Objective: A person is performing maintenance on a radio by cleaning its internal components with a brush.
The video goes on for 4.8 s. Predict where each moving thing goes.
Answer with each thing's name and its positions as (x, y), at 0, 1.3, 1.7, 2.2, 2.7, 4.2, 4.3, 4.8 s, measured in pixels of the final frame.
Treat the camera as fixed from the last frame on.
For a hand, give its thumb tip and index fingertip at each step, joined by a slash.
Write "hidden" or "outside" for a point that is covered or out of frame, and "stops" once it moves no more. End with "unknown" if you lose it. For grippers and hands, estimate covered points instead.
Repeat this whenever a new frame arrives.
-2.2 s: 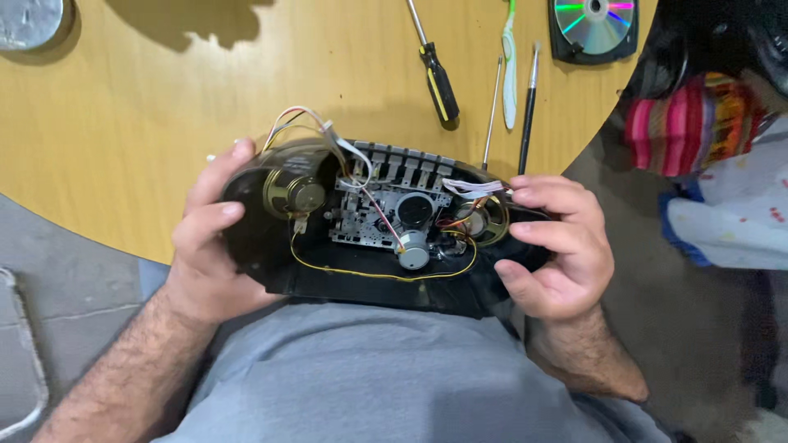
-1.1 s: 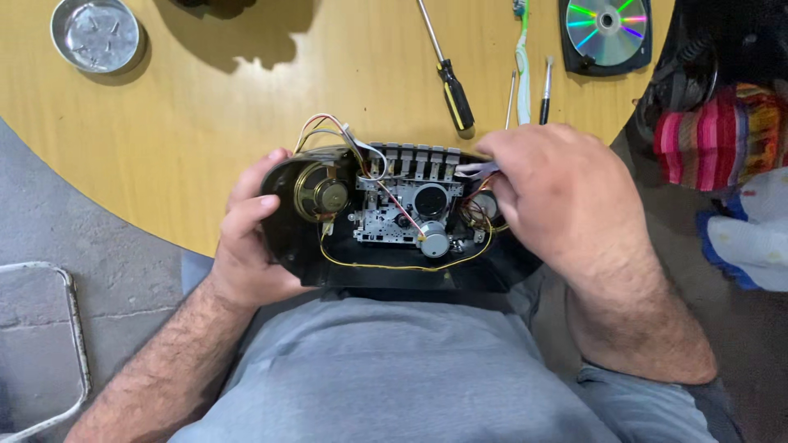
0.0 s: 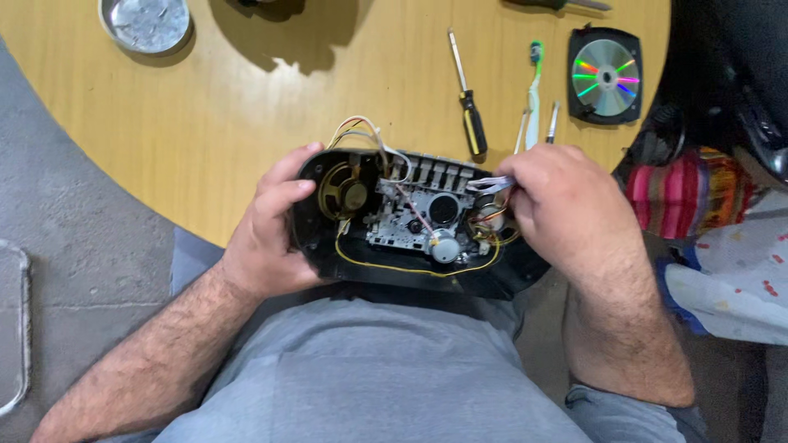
black radio front housing with speakers: (419, 221) (423, 203) (420, 200) (416, 200) (413, 202) (441, 226) (439, 225) (431, 224)
left hand: (353, 266)/(309, 185) (355, 276)/(309, 173) (356, 280)/(311, 182) (354, 281)/(311, 184) (353, 284)/(310, 189) (365, 282)/(356, 279) (358, 279)/(351, 275) (363, 271)/(349, 268)
right hand: (517, 196)/(505, 179) (428, 223)/(447, 205) (435, 203)/(438, 202) (439, 196)/(445, 204) (445, 228)/(447, 204) (484, 259)/(497, 239) (485, 258)/(499, 238) (465, 255)/(481, 238)

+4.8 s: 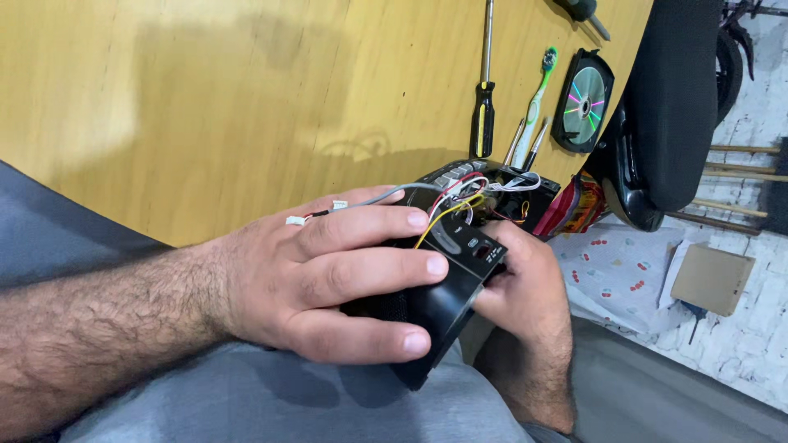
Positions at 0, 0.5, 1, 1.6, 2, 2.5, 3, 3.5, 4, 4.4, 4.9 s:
black radio front housing with speakers: (456, 250) (455, 250) (450, 251) (440, 253) (447, 238) (483, 224) (451, 233) (468, 246) (467, 247) (458, 235) (454, 231)
left hand: (401, 322)/(417, 339) (399, 314)/(415, 333) (394, 311)/(409, 327) (367, 336)/(402, 298) (362, 287)/(376, 193) (363, 285)/(394, 144) (325, 279)/(324, 126) (348, 248)/(390, 147) (343, 245)/(381, 138) (330, 270)/(351, 127) (324, 271)/(340, 167)
right hand: (453, 272)/(475, 258) (451, 272)/(469, 252) (457, 277)/(468, 235) (446, 288)/(462, 247) (502, 274)/(502, 261) (536, 293)/(546, 276) (528, 311)/(510, 323) (514, 336)/(561, 354) (500, 342)/(586, 362) (489, 316)/(570, 320) (479, 296)/(556, 285)

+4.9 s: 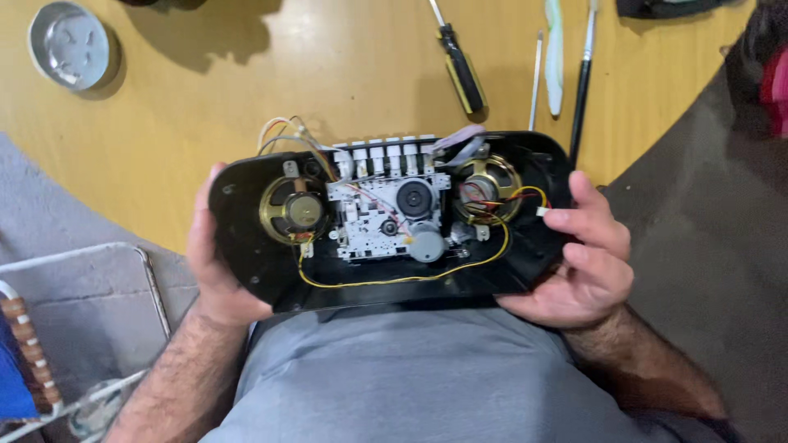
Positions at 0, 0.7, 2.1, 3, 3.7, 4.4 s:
black radio front housing with speakers: (389, 221) (390, 225) (367, 203) stops
left hand: (298, 282)/(202, 213) (317, 301)/(200, 262) (280, 289)/(194, 211) (292, 272)/(211, 203) (294, 275)/(204, 189) (293, 279)/(213, 196)
right hand: (480, 284)/(577, 255) (492, 257)/(543, 247) (523, 248)/(542, 234) (494, 254)/(514, 218) (512, 256)/(508, 225) (547, 242)/(558, 205)

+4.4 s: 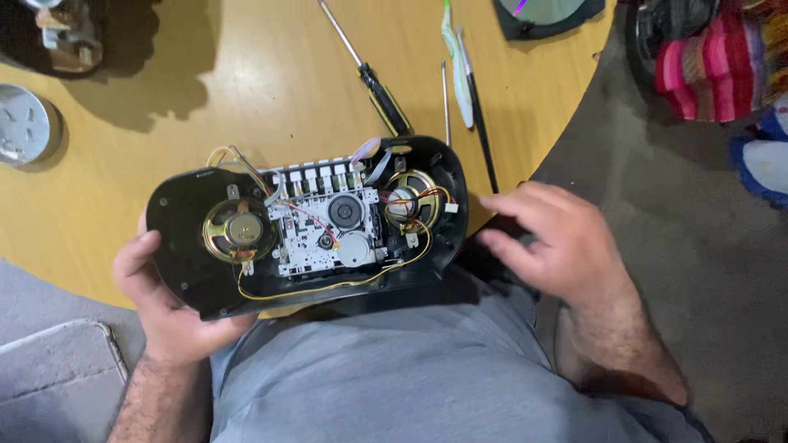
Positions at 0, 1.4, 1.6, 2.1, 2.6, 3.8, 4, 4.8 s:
black radio front housing with speakers: (310, 226) (297, 232) (283, 233) (295, 230) (290, 248) (293, 270) (309, 266) (320, 267)
long black-handled paintbrush: (480, 123) (617, 235) (524, 244) (380, 193) (383, 205) (341, 312) (252, 389) outside
left hand: (250, 311)/(156, 240) (265, 312)/(132, 225) (262, 327)/(117, 221) (268, 316)/(139, 223) (259, 324)/(119, 248) (262, 322)/(122, 288) (268, 326)/(144, 303) (266, 323)/(144, 297)
right hand: (482, 235)/(485, 201) (726, 286)/(729, 234) (633, 259)/(609, 226) (383, 180)/(396, 173) (381, 199)/(391, 188) (382, 286)/(379, 262) (371, 361)/(360, 331) (351, 440)/(352, 403)

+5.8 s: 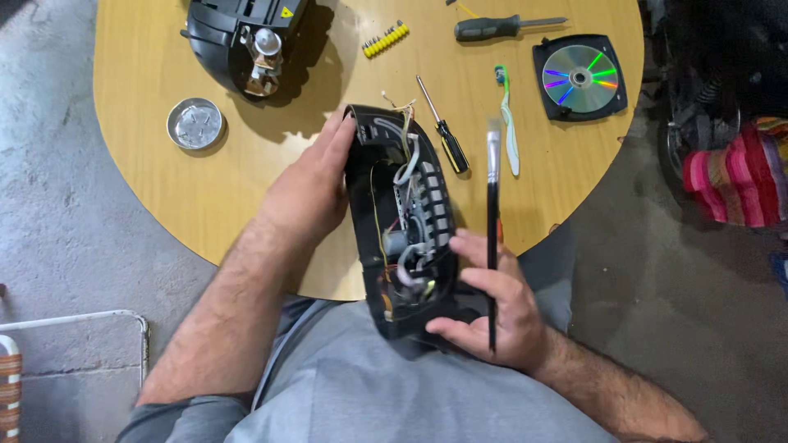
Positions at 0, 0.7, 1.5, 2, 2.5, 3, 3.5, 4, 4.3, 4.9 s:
black radio front housing with speakers: (404, 224) (370, 223) (351, 218) (344, 206) (353, 200) (327, 201) (303, 210) stops
long black-handled paintbrush: (492, 234) (459, 230) (396, 217) (513, 258) (535, 266) (444, 273) (417, 230) (391, 227) (399, 231) (406, 264)
left hand: (335, 186)/(351, 119) (373, 337)/(360, 257) (352, 332)/(348, 261) (298, 305)/(309, 252) (362, 296)/(323, 235) (329, 298)/(306, 258) (308, 317)/(276, 266) (313, 309)/(264, 258) stops
right hand: (430, 326)/(466, 274) (418, 319)/(440, 273) (404, 262)/(396, 257) (510, 283)/(506, 263) (519, 272)/(512, 257) (360, 271)/(358, 260) (344, 241)/(352, 233) (321, 245)/(342, 242) (327, 237)/(346, 235) (339, 249)/(357, 242)

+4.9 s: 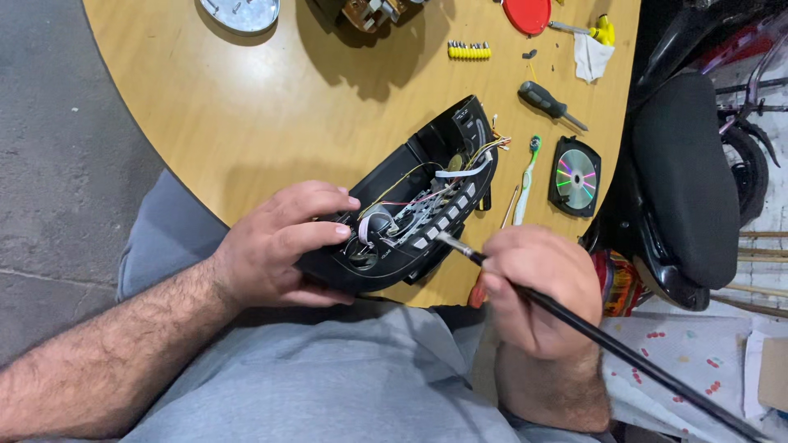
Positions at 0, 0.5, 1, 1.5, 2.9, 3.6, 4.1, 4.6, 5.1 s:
long black-handled paintbrush: (591, 332) (605, 285) (598, 306) (638, 219) (622, 217) (616, 224) (676, 275) (600, 310) (616, 300)
right hand: (490, 277)/(491, 272) (521, 247)/(510, 254) (505, 277)/(494, 270) (537, 213)/(534, 214) (509, 204)/(502, 202) (523, 200)/(522, 204) (595, 239)/(578, 229) (533, 282)/(516, 276) (545, 266)/(525, 253)

